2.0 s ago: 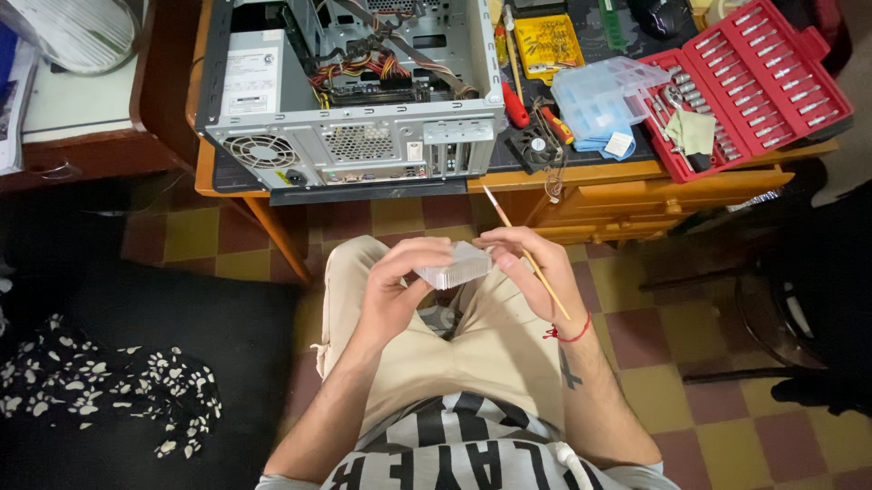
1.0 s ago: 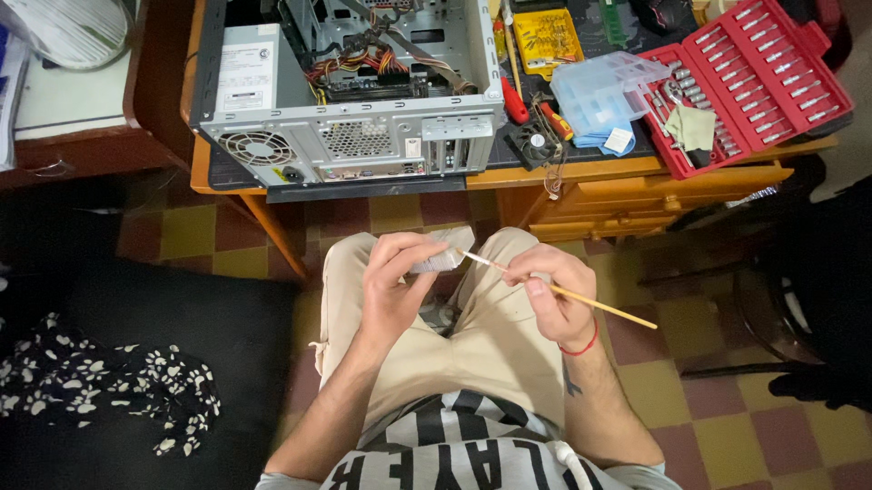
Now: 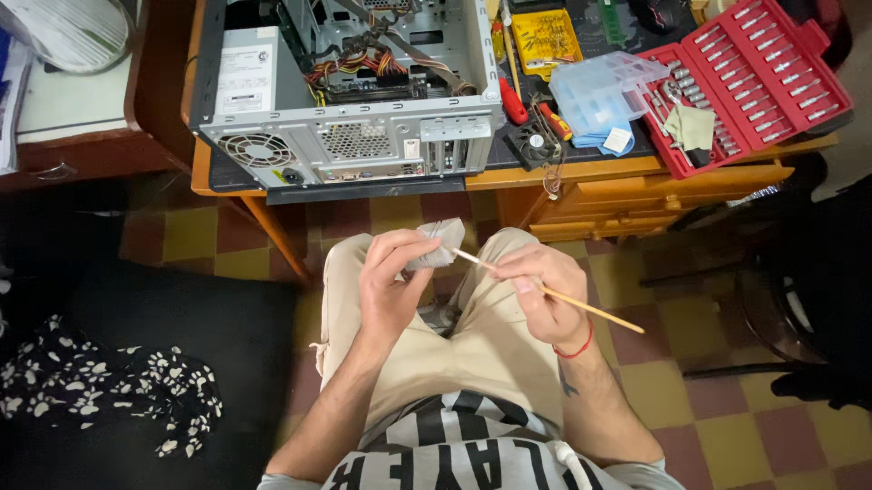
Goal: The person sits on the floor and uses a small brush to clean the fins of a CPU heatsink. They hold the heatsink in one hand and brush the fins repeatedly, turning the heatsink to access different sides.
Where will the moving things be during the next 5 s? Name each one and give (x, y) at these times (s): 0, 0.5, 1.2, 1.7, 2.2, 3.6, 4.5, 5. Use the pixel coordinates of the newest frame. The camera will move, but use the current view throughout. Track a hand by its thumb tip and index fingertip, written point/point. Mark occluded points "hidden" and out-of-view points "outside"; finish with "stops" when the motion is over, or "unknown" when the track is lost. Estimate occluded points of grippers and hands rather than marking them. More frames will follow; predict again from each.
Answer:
silver aluminum heatsink: (437, 244) (443, 243) (448, 242) (447, 242) (457, 246) (455, 259) stops
thin wooden paintbrush: (545, 290) (547, 285) (546, 282) (552, 278) (519, 245) (572, 243) (568, 259) (560, 261)
right hand: (517, 275)/(494, 276) (518, 271)/(496, 274) (518, 269)/(494, 271) (523, 265)/(503, 279) (487, 244)/(490, 228) (558, 239)/(543, 236) (553, 250)/(526, 256) (546, 255)/(523, 263)

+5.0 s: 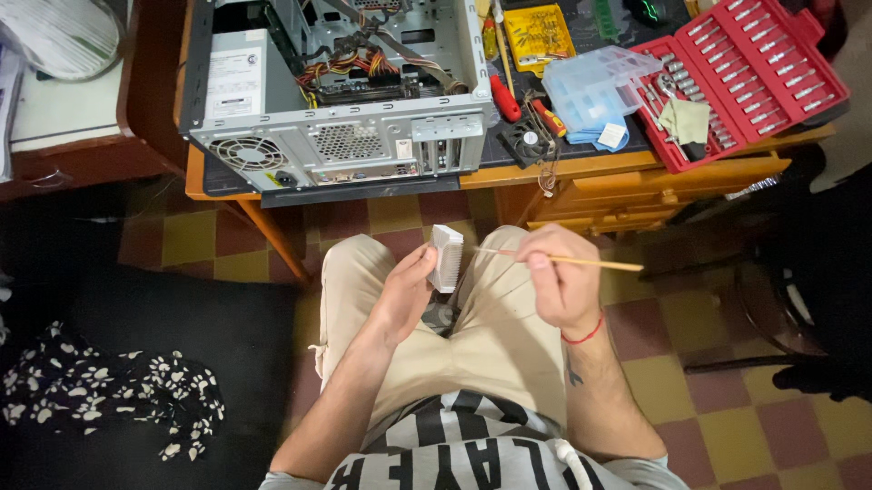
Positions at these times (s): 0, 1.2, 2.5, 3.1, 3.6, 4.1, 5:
thin wooden paintbrush: (552, 257) (551, 259) (549, 262) (535, 268) (536, 266) (536, 264) (551, 262)
right hand: (537, 252)/(515, 260) (533, 252)/(511, 264) (533, 253)/(511, 268) (513, 260)/(492, 267) (517, 260)/(494, 270) (518, 259)/(493, 266) (531, 255)/(512, 272)

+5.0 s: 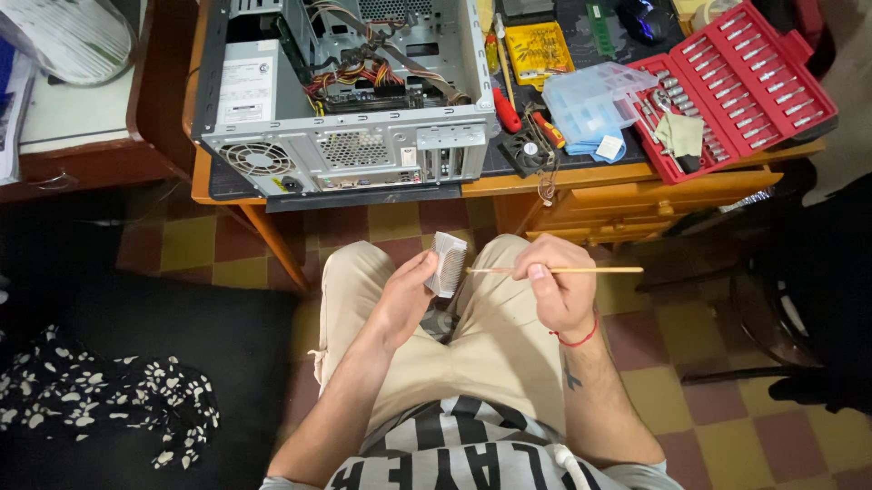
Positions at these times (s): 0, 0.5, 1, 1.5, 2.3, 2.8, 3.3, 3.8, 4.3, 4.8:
right hand: (533, 262)/(513, 279) (539, 265)/(518, 282) (541, 265)/(518, 279) (538, 266)/(517, 282) (514, 272)/(490, 278) (520, 271)/(495, 280) (529, 270)/(505, 279) (526, 272)/(507, 285) stops

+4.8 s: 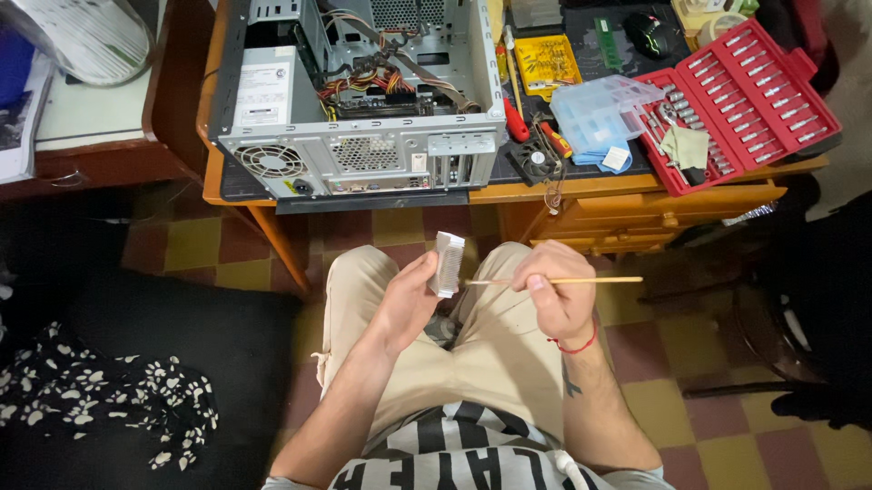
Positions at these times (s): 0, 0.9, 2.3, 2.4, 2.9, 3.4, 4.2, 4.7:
thin wooden paintbrush: (552, 280) (552, 280) (551, 277) (553, 279) (534, 287) (546, 288) (562, 281) (544, 283)
right hand: (532, 274)/(512, 291) (533, 273)/(512, 287) (533, 267)/(511, 284) (537, 271)/(513, 283) (512, 280)/(490, 293) (527, 282)/(503, 293) (543, 269)/(521, 284) (523, 274)/(501, 287)

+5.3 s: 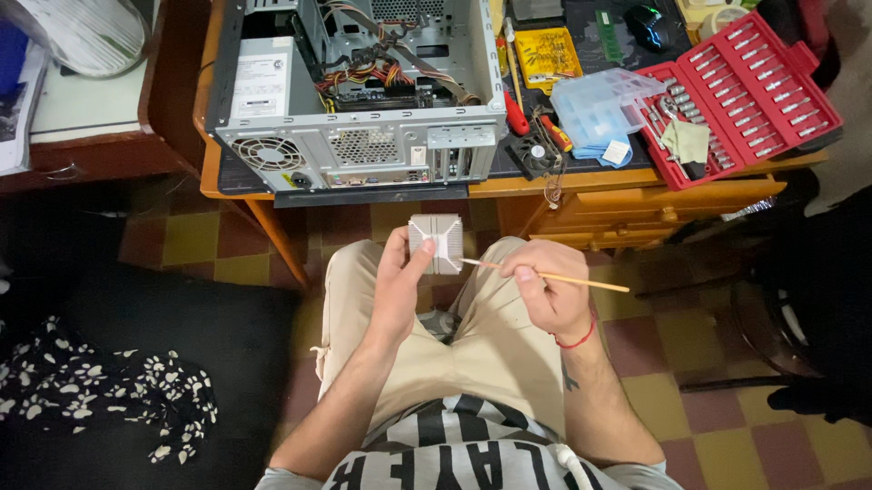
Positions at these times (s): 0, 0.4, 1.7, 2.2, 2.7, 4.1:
thin wooden paintbrush: (542, 275) (550, 267) (550, 270) (559, 263) (555, 261) (547, 270)
left hand: (432, 241)/(431, 230) (439, 247)/(430, 239) (445, 254)/(432, 248) stops
right hand: (525, 261)/(505, 277) (532, 255)/(509, 266) (526, 259)/(505, 268) (541, 250)/(516, 263) (533, 246)/(512, 255) (529, 257)/(508, 269)

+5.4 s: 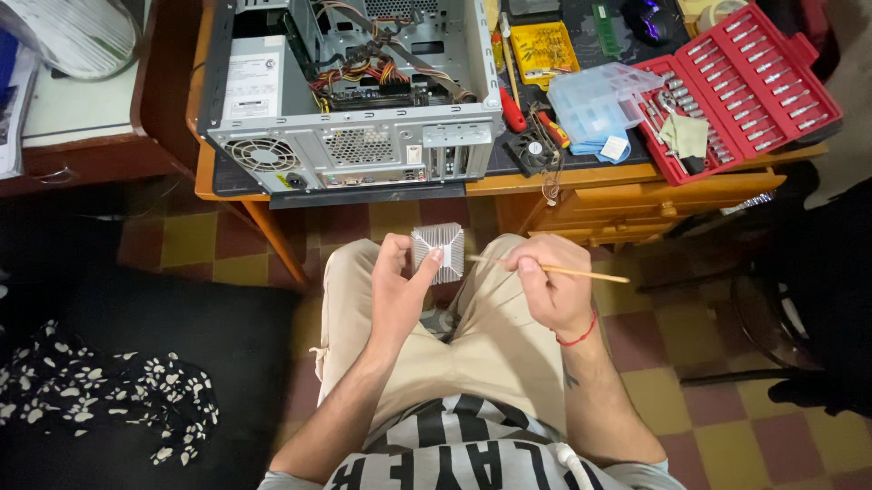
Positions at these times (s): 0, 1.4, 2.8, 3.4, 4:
left hand: (442, 253)/(424, 252) (422, 240)/(413, 226) (427, 243)/(423, 232) stops

